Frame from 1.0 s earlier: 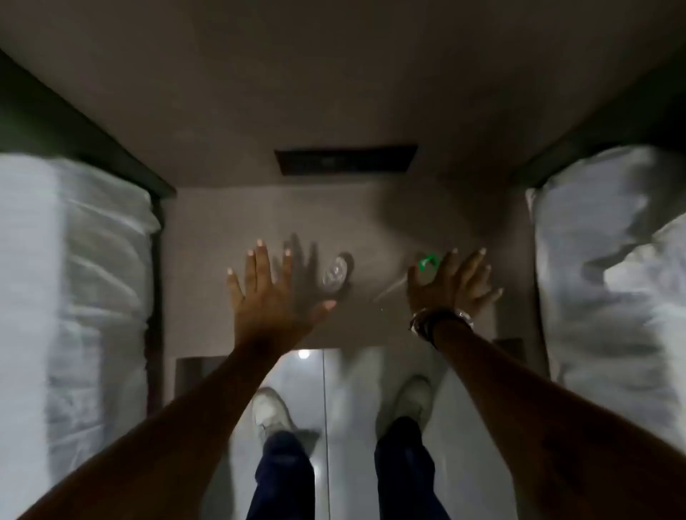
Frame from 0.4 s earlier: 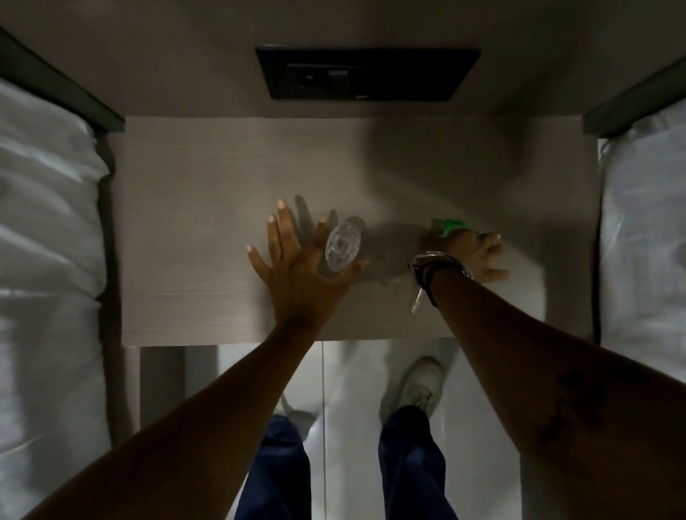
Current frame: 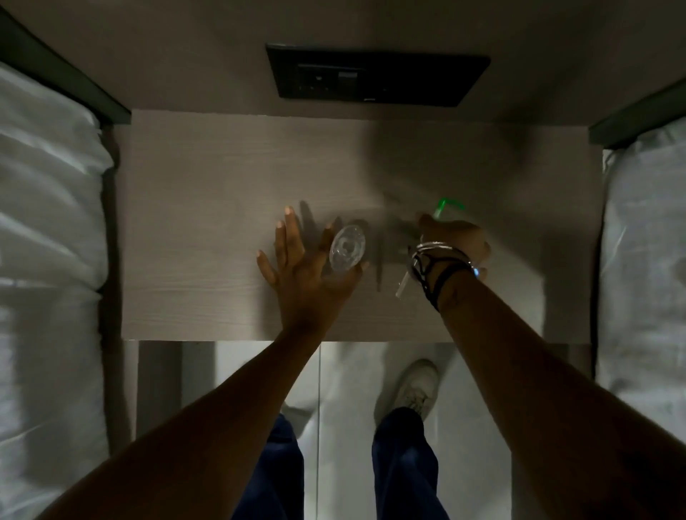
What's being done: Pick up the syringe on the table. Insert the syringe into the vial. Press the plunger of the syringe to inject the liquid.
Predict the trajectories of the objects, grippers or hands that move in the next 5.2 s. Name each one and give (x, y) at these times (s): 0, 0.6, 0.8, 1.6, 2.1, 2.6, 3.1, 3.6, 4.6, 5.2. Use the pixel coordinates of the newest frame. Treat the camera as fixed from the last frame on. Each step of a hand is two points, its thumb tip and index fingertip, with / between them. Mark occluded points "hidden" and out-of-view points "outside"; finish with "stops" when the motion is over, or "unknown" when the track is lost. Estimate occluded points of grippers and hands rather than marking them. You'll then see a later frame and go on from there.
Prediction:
green pump dispenser head with clear tube: (436, 218) (413, 167) (428, 164) (353, 242) (352, 247) (349, 252) (354, 243) (350, 237) (350, 242) (344, 243)
small clear plastic bottle: (346, 248) (348, 250) (350, 248) (346, 249) (347, 253) (344, 254) (346, 255) (342, 251) (335, 256) (337, 254)
left hand: (365, 263)/(334, 223) (362, 264)/(326, 218) (362, 265)/(329, 223) (362, 263)/(332, 225) (358, 262)/(334, 231) (358, 264)/(337, 234) (360, 262)/(336, 230) (358, 261)/(332, 230) (357, 253)/(332, 215) (357, 251)/(339, 225)
right hand: (422, 211)/(436, 233) (401, 160)/(417, 156) (418, 156)/(430, 151) (334, 263)/(351, 220) (319, 283)/(353, 194) (332, 269)/(337, 214) (347, 260)/(342, 225) (335, 269)/(356, 237) (334, 262)/(337, 219) (334, 265)/(339, 222)

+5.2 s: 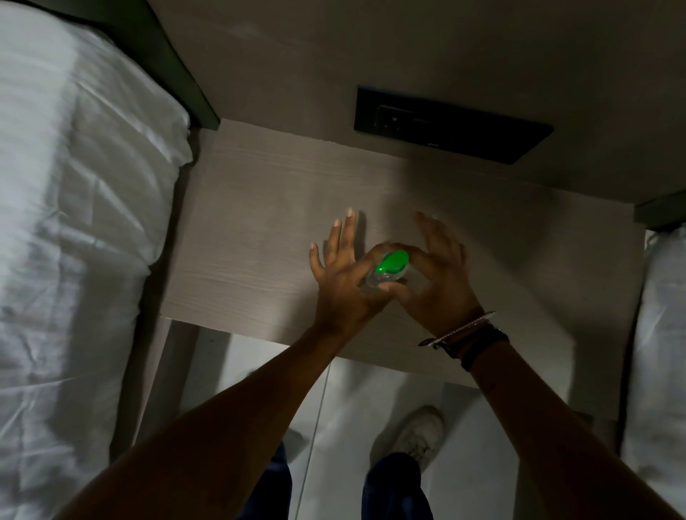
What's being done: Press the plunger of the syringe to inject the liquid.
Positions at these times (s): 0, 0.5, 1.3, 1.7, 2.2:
green pump dispenser head with clear tube: (392, 264) (396, 262) (399, 258) (396, 259) (401, 279)
left hand: (402, 274)/(388, 247) (398, 269)/(385, 263) (387, 289)/(397, 253) (391, 293)/(399, 263) (390, 291)/(399, 252)
right hand: (380, 282)/(390, 244) (390, 272)/(394, 251) (391, 275)/(408, 265) (392, 265)/(392, 251) (409, 278)/(383, 273)

